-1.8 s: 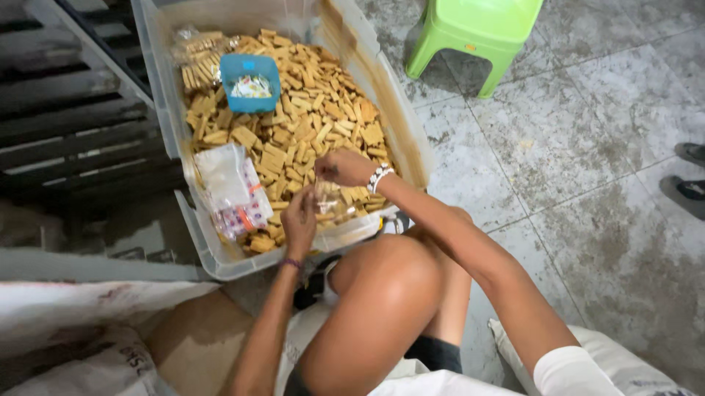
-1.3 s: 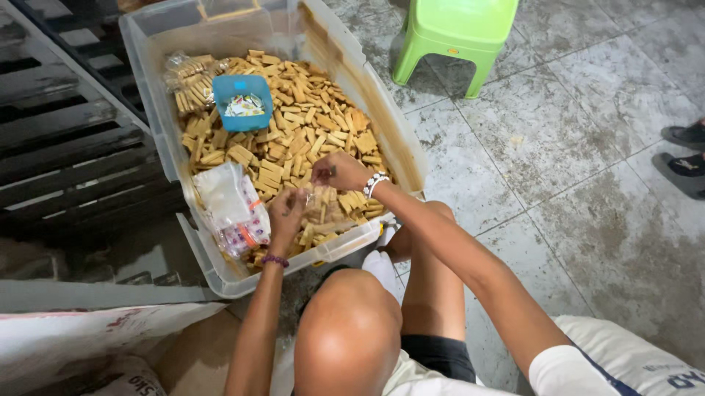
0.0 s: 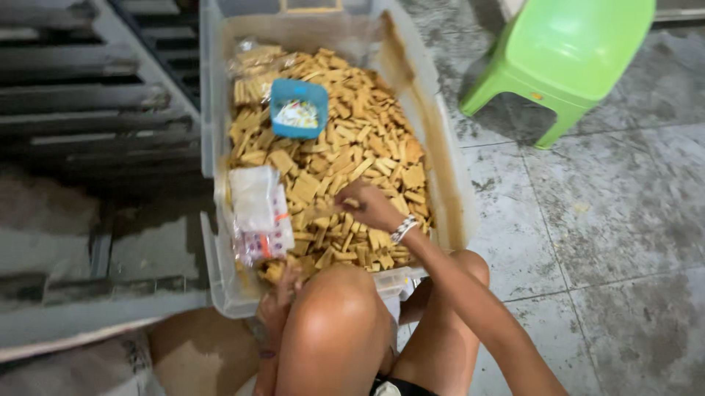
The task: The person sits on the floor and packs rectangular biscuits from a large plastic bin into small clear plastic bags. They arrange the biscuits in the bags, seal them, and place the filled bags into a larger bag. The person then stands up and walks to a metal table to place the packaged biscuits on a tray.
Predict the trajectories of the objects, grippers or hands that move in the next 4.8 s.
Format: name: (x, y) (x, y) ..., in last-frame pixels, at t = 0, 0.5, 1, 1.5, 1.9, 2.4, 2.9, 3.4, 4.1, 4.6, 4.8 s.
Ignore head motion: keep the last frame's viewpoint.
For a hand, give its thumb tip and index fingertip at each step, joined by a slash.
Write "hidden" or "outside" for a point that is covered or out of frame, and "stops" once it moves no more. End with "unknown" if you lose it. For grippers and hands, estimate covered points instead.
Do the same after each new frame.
small clear plastic bag: (321, 210) (313, 193) (329, 209) (331, 191) (329, 171) (325, 143) (301, 179) (297, 216) (307, 238) (307, 245) (311, 241)
left hand: (289, 282)/(286, 267) (313, 192)/(314, 168) (324, 186)/(324, 193) (323, 178)/(318, 174) (297, 166)/(304, 157) (274, 158)/(308, 149) (291, 173)/(299, 168) (293, 219)/(293, 214) (297, 244)/(299, 231) (295, 251)/(294, 244) (296, 251)/(296, 243)
right hand: (344, 206)/(338, 201) (329, 184)/(329, 183) (358, 166)/(354, 188) (352, 176)/(352, 174) (360, 167)/(353, 152) (326, 174)/(325, 165) (321, 236)/(298, 203) (349, 231)/(343, 210) (376, 187)/(366, 172) (349, 228)/(338, 214) (343, 224)/(335, 208)

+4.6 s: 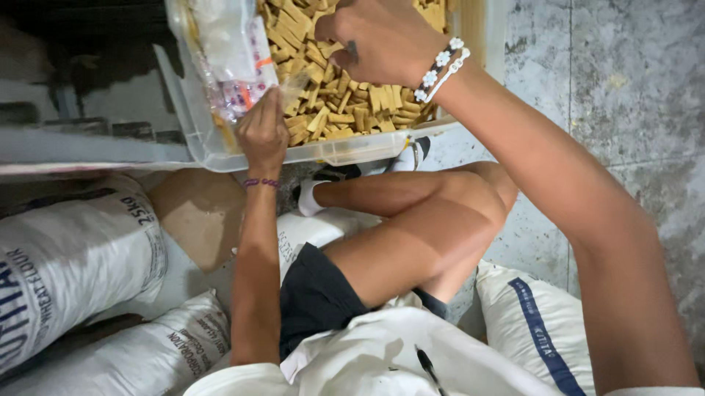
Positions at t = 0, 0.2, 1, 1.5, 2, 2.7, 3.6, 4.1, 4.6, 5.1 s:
small clear plastic bag: (289, 90) (294, 85) (301, 92) (251, 27) outside outside outside outside outside outside
left hand: (275, 98)/(272, 88) (276, 98)/(275, 87) (285, 104)/(284, 88) (239, 22)/(250, 20) outside outside outside outside outside outside
right hand: (338, 56)/(324, 35) (329, 49)/(318, 25) (303, 56)/(293, 34) (342, 18)/(334, 5) (368, 17)/(358, 10) outside (319, 26)/(308, 12) outside outside outside

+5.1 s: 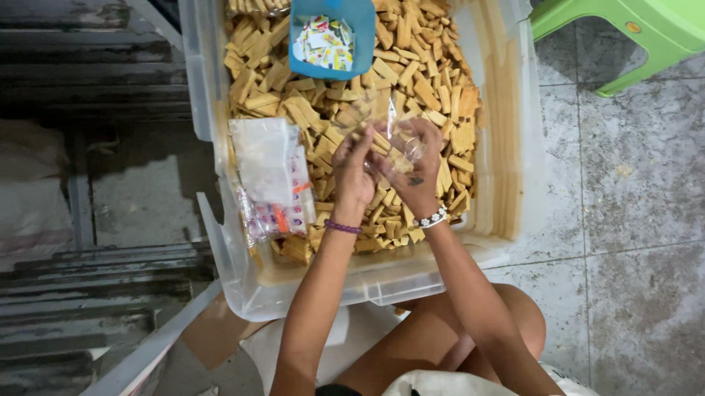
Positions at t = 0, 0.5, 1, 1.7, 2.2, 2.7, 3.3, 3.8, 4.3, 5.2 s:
small clear plastic bag: (382, 126) (379, 133) (395, 132) (323, 114) (311, 111) (308, 109) (324, 117) (293, 121) (297, 122) (299, 119)
pair of rectangular biscuits: (378, 142) (354, 133) (372, 136) (305, 131) (296, 128) (292, 125) (296, 127) (275, 144) (280, 144) (282, 143)
rectangular biscuit: hidden hidden hidden hidden (379, 138) (369, 122) (299, 114) (276, 129) (281, 130) (282, 128)
left hand: (367, 138)/(371, 141) (374, 132)/(373, 126) (369, 139)/(380, 127) (306, 125)/(305, 117) (293, 125)/(294, 106) (288, 123)/(288, 105) (308, 126)/(299, 108) (273, 130)/(275, 116) (272, 130)/(268, 116) (278, 126)/(274, 113)
right hand: (379, 157)/(394, 131) (371, 160)/(398, 116) (373, 164)/(393, 117) (386, 174)/(375, 173) (394, 146)/(395, 131) (388, 128)/(386, 118) (331, 125)/(315, 115) (366, 179)/(354, 171) (382, 156)/(382, 145) (370, 157)/(367, 153)

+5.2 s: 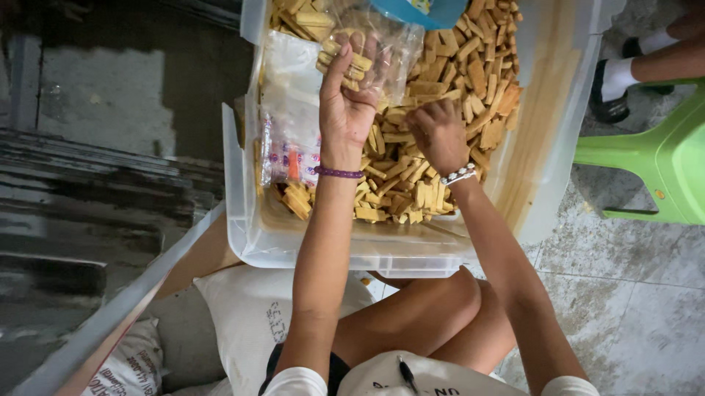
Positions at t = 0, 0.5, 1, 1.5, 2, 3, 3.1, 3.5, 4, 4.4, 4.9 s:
small clear plastic bag: (370, 55) (357, 53) (368, 54) (360, 49) (366, 53) (340, 65) (354, 64) (454, 43) (528, 50) (598, 57) (390, 99)
rectangular biscuit: hidden hidden (381, 49) (364, 37) (352, 37) hidden hidden hidden hidden hidden hidden
left hand: (346, 54)/(343, 38) (332, 55)/(334, 32) (348, 48)/(352, 25) (348, 55)/(344, 33) (366, 55)/(364, 35) (313, 63)/(330, 49) (333, 61)/(339, 47) (458, 31)/(459, 25) (476, 131)/(475, 110) (481, 128)/(478, 98) (377, 82)/(381, 68)
right hand: (412, 124)/(411, 119) (432, 110)/(441, 97) (398, 86)/(411, 55) (389, 75)/(398, 56) (393, 72)/(388, 40) (370, 160)/(386, 139) (370, 161)/(389, 143) (365, 184)/(363, 167) (372, 179)/(365, 166) (393, 168)/(390, 157) (458, 131)/(471, 117)

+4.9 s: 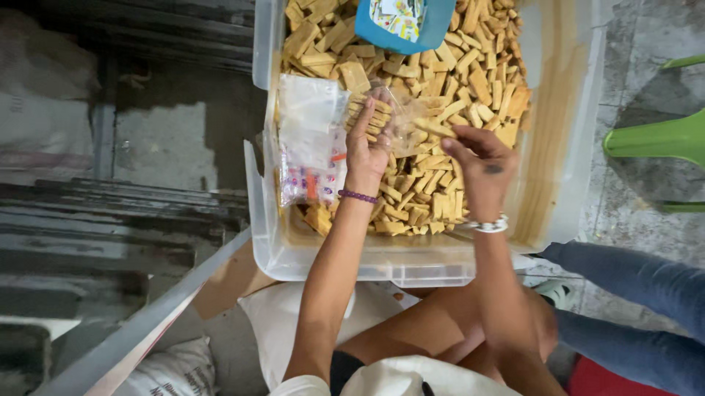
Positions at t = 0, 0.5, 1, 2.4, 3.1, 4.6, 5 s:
small clear plastic bag: (386, 119) (400, 110) (394, 100) (388, 95) (367, 101) (389, 97) (387, 98)
rectangular biscuit: (434, 129) (396, 91) (388, 83) hidden hidden hidden hidden
left hand: (371, 106)/(375, 93) (393, 110)/(393, 100) (394, 105)/(389, 90) (382, 101)/(382, 91) (357, 95)/(354, 89) (387, 101)/(386, 88) (382, 102)/(382, 92)
right hand: (446, 140)/(457, 126) (416, 109)/(413, 94) (416, 103)/(405, 83) (393, 121)/(393, 108) (482, 108)/(481, 101) (410, 117)/(416, 113) (399, 108)/(416, 104)

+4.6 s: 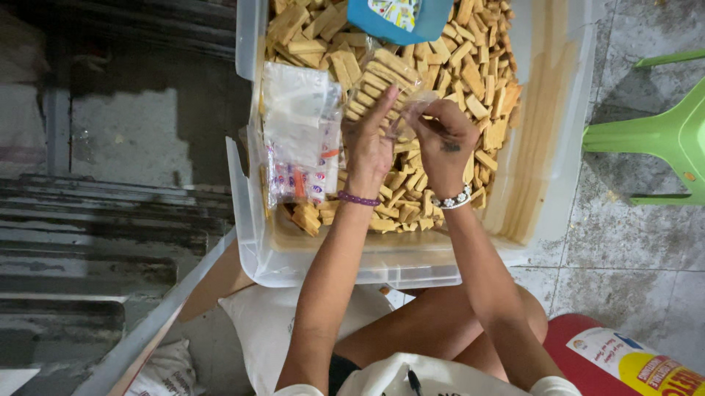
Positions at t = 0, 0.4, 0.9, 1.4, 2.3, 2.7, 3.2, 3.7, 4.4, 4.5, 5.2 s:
small clear plastic bag: (388, 93) (385, 95) (387, 94) (381, 98) (356, 94) (331, 97) (312, 97) (326, 174) (329, 199) (328, 198) (328, 192)
left hand: (386, 98)/(384, 83) (379, 99)/(379, 88) (349, 93)/(368, 75) (368, 92)/(370, 83) (342, 94)/(341, 82) (326, 94)/(322, 89) (301, 98)/(299, 92) (312, 175)/(311, 160) (325, 195)/(314, 182) (324, 195)/(312, 182) (321, 188)/(319, 176)
right hand: (409, 116)/(417, 112) (398, 106)/(416, 102) (422, 102)/(411, 99) (407, 99)/(409, 90) (397, 111)/(378, 97) (376, 109)/(356, 98) (398, 132)/(381, 114) (387, 193)/(381, 177) (374, 208)/(371, 198) (372, 211)/(369, 202) (364, 218)/(370, 205)

